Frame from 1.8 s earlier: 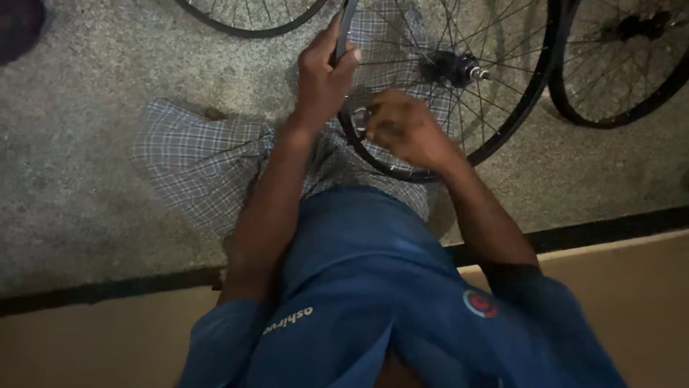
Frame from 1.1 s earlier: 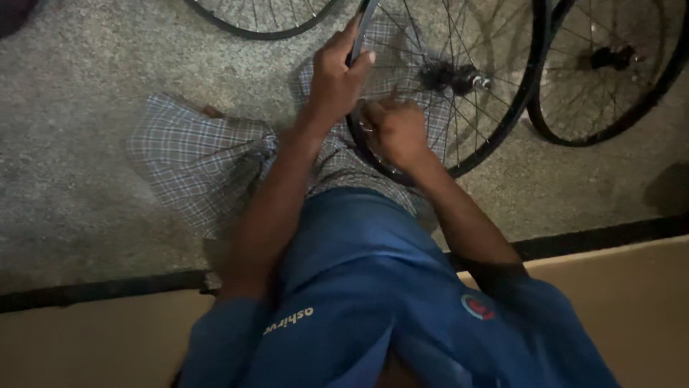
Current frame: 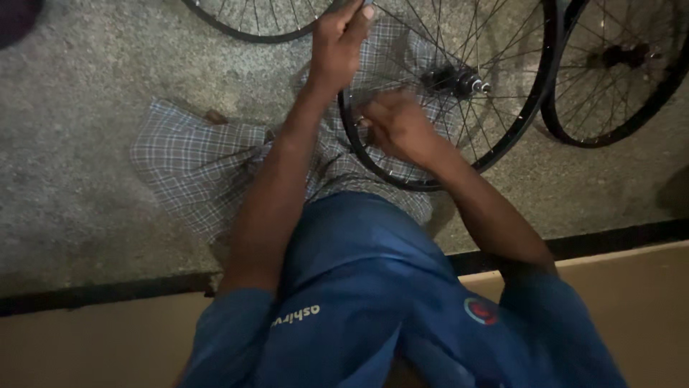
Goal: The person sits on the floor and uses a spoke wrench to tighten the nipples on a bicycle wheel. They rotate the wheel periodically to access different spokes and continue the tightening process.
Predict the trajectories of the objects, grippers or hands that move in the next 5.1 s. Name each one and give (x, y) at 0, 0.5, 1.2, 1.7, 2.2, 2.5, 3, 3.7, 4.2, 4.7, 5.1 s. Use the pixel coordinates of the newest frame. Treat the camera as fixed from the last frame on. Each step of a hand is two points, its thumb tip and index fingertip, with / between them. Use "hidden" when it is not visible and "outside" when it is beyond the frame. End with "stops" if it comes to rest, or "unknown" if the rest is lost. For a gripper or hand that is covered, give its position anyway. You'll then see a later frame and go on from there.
ring-shaped metal spoke wrench: (363, 121) (370, 121) (366, 132) (366, 124) (368, 130) (370, 122) (370, 123) (369, 120) (365, 130) (358, 103) (346, 118)
left hand: (367, 13)/outside (380, 14)/outside (375, 17)/outside (377, 19)/outside (379, 16)/outside (382, 13)/(384, 6) (384, 14)/(386, 11) (382, 16)/outside (368, 32)/outside (351, 31)/(348, 2) (344, 50)/(343, 23)
right hand: (368, 124)/(361, 114) (376, 140)/(372, 114) (366, 126)/(374, 114) (370, 138)/(373, 124) (363, 134)/(367, 124) (368, 132)/(364, 104) (374, 126)/(368, 107) (375, 141)/(374, 127) (378, 141)/(369, 120) (371, 117)/(360, 104) (352, 125)/(348, 114)

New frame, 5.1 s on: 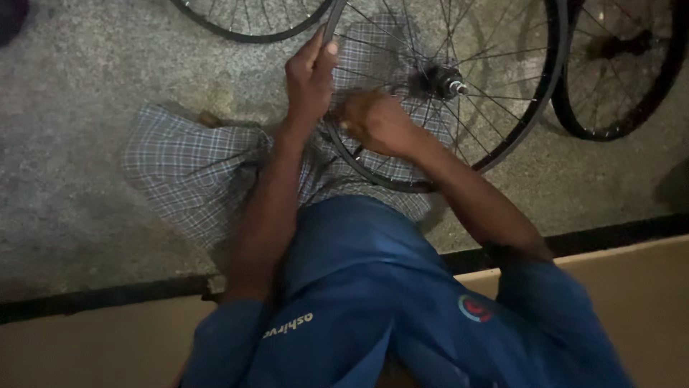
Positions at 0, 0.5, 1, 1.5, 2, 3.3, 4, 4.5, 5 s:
ring-shaped metal spoke wrench: (338, 120) (341, 123) (336, 120) (338, 120) (342, 125) (352, 120) (344, 116) (347, 116) (345, 105)
left hand: (331, 51)/(329, 24) (329, 56)/(323, 29) (321, 57)/(317, 28) (329, 54)/(322, 27) (334, 56)/(330, 28) (344, 54)/(339, 28) (335, 49)/(326, 23) (340, 49)/(334, 21) (348, 34)/(345, 3)

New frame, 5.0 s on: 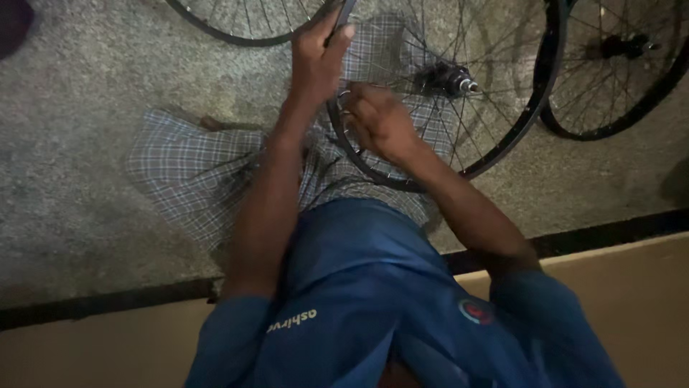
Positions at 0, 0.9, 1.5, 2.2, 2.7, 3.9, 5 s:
black spoked bicycle wheel: (446, 80) (441, 53) (443, 60) (440, 59) (440, 58) (444, 57) (445, 60)
ring-shaped metal spoke wrench: (346, 103) (370, 93) (350, 119) (349, 115) (344, 118) (348, 117) (349, 123)
left hand: (348, 31)/outside (329, 48)/(316, 14) (341, 49)/(323, 15) (328, 52)/(307, 20) (330, 52)/(312, 17) (337, 51)/(317, 18) (338, 50)/(316, 16)
right hand: (346, 117)/(349, 106) (374, 104)/(376, 103) (352, 117)/(351, 109) (356, 122)/(346, 104) (349, 115)/(342, 101) (353, 120)/(344, 106) (354, 127)/(350, 109)

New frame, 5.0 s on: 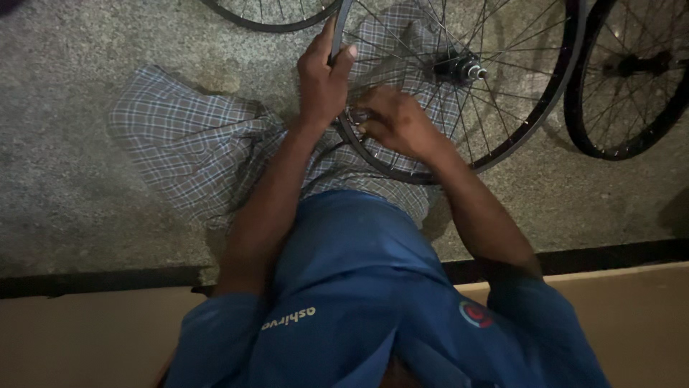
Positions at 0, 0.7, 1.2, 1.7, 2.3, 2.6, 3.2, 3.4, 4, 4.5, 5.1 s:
ring-shaped metal spoke wrench: (358, 122) (355, 97) (363, 90) (375, 118) (377, 116) (373, 119) stops
left hand: (353, 49)/(335, 13) (362, 24)/outside (357, 47)/(347, 15) (373, 41)/outside (376, 42)/outside (372, 44)/outside (373, 47)/(359, 3) (374, 47)/(360, 2) (376, 47)/(365, 2) (369, 49)/(357, 5) (377, 46)/(364, 0)
right hand: (363, 127)/(361, 108) (352, 117)/(351, 80) (367, 88)/(367, 88) (376, 119)/(375, 108) (383, 128)/(386, 116) (383, 131)/(372, 108) (372, 121)/(378, 111) (379, 143)/(376, 115) (370, 126)/(377, 112) (378, 141)/(379, 120) (375, 121)/(373, 110)

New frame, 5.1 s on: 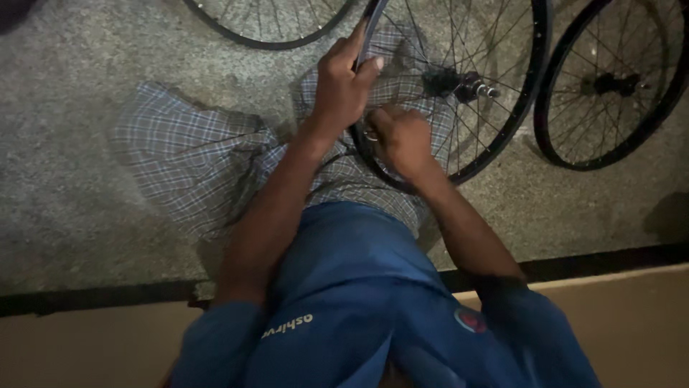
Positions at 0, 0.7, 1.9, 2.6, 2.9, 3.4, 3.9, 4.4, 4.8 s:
ring-shaped metal spoke wrench: (371, 133) (372, 130) (387, 78) (370, 133) (370, 134) (373, 138) (376, 132) (372, 134) (371, 134)
left hand: (378, 59)/(367, 16) (372, 62)/(359, 20) (360, 52)/(342, 20) (377, 45)/(366, 4) (375, 43)/(365, 0) (373, 49)/(363, 5) (377, 45)/(370, 3) (375, 50)/(370, 18) (378, 46)/outside
right hand: (375, 130)/(373, 120) (376, 134)/(375, 115) (388, 91)/(397, 81) (378, 142)/(376, 133) (376, 135)/(376, 126) (374, 145)/(375, 138) (381, 136)/(387, 135) (374, 138)/(378, 122) (372, 132)/(375, 123)

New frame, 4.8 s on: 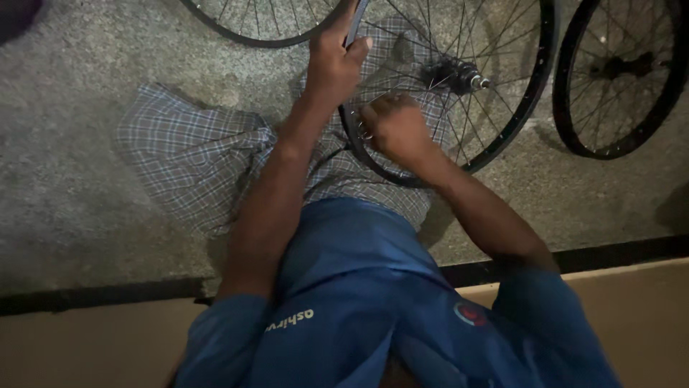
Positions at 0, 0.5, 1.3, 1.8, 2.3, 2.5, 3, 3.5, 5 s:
ring-shaped metal spoke wrench: (366, 129) (364, 129) (369, 135) (367, 135) (371, 136) (368, 134) (358, 129) (356, 122) (363, 113)
left hand: (369, 40)/outside (364, 43)/outside (367, 45)/outside (366, 46)/(354, 0) (369, 47)/(356, 4) (364, 47)/(351, 3) (366, 21)/(359, 2) (351, 45)/(350, 17) (352, 46)/(345, 14)
right hand: (368, 127)/(370, 118) (377, 137)/(365, 118) (378, 146)/(368, 125) (376, 131)/(375, 124) (387, 143)/(367, 126) (378, 140)/(372, 129) (360, 135)/(359, 111) (362, 129)/(362, 112) (374, 125)/(367, 114)

